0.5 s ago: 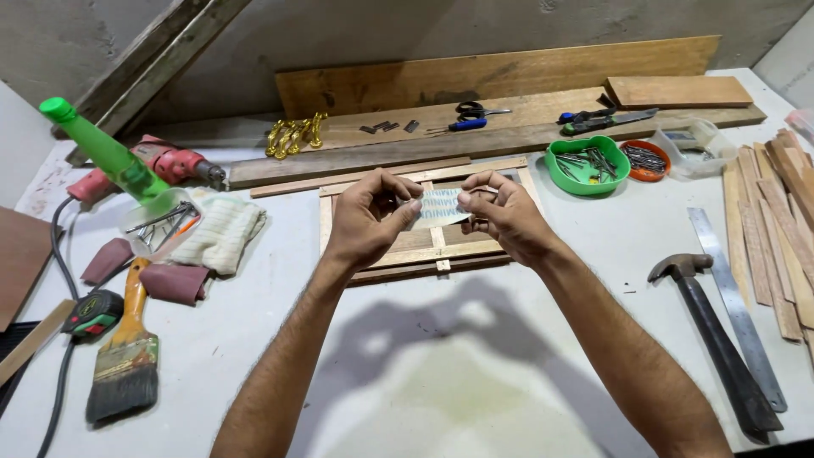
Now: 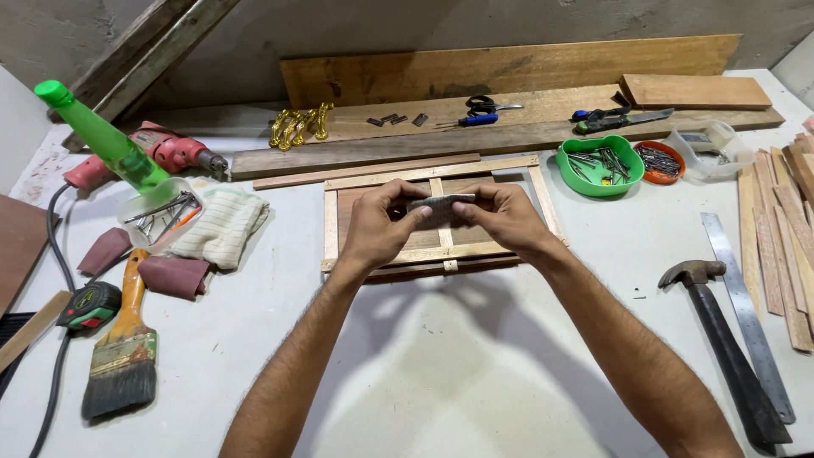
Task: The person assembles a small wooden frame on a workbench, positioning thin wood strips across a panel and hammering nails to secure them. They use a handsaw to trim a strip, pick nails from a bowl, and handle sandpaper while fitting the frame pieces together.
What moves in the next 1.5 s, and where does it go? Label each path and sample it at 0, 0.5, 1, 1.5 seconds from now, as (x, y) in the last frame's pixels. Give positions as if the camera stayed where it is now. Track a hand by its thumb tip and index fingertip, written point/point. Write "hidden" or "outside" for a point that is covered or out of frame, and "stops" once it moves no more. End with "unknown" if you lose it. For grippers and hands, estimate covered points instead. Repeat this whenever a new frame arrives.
small piece of sandpaper: (440, 210) (443, 226) (438, 203) (443, 226)
left hand: (430, 212)/(427, 199) (440, 245)/(441, 238) (433, 221)/(438, 209) (429, 248)/(436, 233)
right hand: (457, 209)/(450, 203) (461, 246)/(449, 227) (460, 221)/(445, 208) (461, 248)/(452, 229)

